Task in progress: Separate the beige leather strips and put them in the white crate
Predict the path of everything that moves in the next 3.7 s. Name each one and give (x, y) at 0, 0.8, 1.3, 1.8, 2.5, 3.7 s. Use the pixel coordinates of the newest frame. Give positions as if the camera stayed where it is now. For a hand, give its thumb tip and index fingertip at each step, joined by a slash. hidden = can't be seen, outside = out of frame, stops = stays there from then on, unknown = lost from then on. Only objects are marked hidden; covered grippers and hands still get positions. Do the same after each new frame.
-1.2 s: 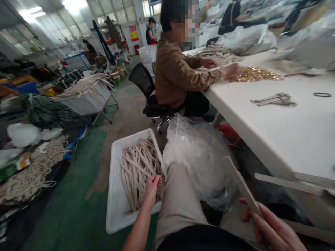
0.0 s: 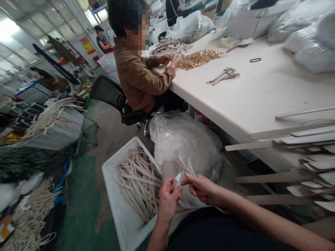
beige leather strip: (186, 169) (176, 137) (173, 139) (169, 166) (166, 187) (168, 186)
beige leather strip: (193, 173) (183, 141) (178, 141) (173, 164) (174, 185) (172, 183)
clear plastic sleeve: (177, 181) (168, 166) (172, 176) (133, 178) (147, 183) (151, 179)
left hand: (182, 183)/(178, 182) (163, 183)/(166, 183) (171, 203)/(173, 203) (131, 189)/(132, 196) (151, 176)/(152, 180) (159, 183)/(163, 184)
right hand: (185, 172)/(188, 186) (173, 146)/(178, 150) (171, 147)/(176, 151) (169, 174)/(173, 185) (171, 197)/(183, 211) (166, 192)/(177, 208)

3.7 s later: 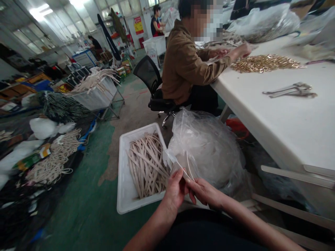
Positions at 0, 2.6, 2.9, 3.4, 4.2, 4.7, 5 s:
beige leather strip: (186, 174) (182, 175) (180, 174) (185, 173) (194, 173) (188, 173) (187, 173)
beige leather strip: (191, 174) (187, 168) (186, 167) (194, 165) (208, 161) (198, 190) (213, 164)
clear plastic sleeve: (172, 162) (172, 172) (171, 171) (177, 171) (188, 169) (185, 167) (184, 169)
left hand: (180, 168)/(181, 171) (180, 178)/(179, 176) unknown
right hand: (184, 178)/(188, 197) (187, 176)/(196, 187) (194, 181)/(201, 188) unknown

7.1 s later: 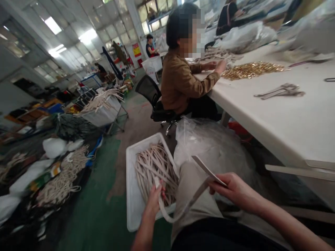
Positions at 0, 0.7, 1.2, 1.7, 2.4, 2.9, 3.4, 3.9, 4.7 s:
beige leather strip: (210, 173) (247, 177) outside (297, 195) (238, 170) (234, 148) (248, 137) (234, 158) (221, 160)
clear plastic sleeve: hidden hidden hidden hidden (212, 175) (207, 162) (215, 159) (215, 161) (204, 164)
left hand: (164, 183)/(162, 181) (171, 162)/(170, 160) (210, 155)/(206, 151) (201, 148)/(198, 149) (205, 176)/(207, 183) (199, 180)/(199, 181) (182, 188)/(183, 179) (209, 172)/(209, 169) (198, 167)/(202, 167)
right hand: (203, 182)/(209, 192) (237, 183)/(211, 192) outside/(288, 216) unknown

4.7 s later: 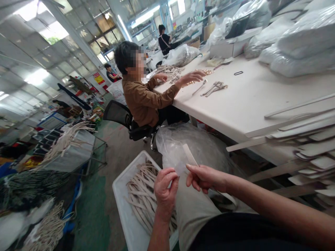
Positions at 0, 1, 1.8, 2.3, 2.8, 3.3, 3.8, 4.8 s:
beige leather strip: (193, 160) (190, 162) (178, 199) (168, 200) (167, 205) (174, 197) (169, 197) (190, 200)
clear plastic sleeve: (181, 171) (180, 188) (154, 181) (156, 193) (154, 209) (158, 206) (159, 202) (172, 199)
left hand: (176, 177)/(179, 175) (182, 188)/(182, 190) (160, 181)/(161, 182) (163, 197)/(166, 199) (164, 207)/(166, 206) (161, 204)/(165, 206) (166, 199)/(168, 201) (170, 195)/(169, 201)
right hand: (185, 163)/(187, 185) (183, 174)/(186, 184) (184, 216)/(198, 229) (169, 208)/(183, 230) (174, 201)/(177, 202) (178, 197)/(171, 186) (177, 193)/(171, 187) (191, 208)/(183, 214)

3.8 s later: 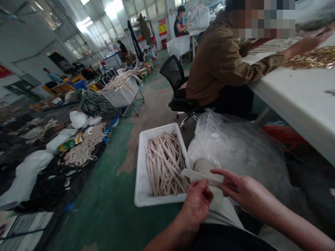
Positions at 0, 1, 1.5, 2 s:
beige leather strip: (207, 179) (247, 204) (235, 196) (205, 203)
clear plastic sleeve: (193, 175) (219, 185) (219, 188) (205, 203)
left hand: (206, 179)/(202, 181) (206, 178)/(203, 181) (223, 187)/(223, 189) (185, 151)/(184, 150)
right hand: (219, 183)/(211, 172) (275, 222)/(258, 218) (241, 197)/(232, 199) (266, 216)/(254, 224)

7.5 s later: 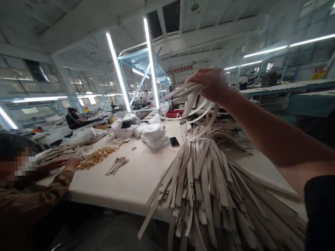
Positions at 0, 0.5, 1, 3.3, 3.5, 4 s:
bunch of beige leather strips: (202, 94) (190, 155) (168, 164) (163, 244) outside outside
right hand: (188, 85)/(184, 85) (188, 160)/(189, 162) (165, 168)/(165, 171) outside outside outside

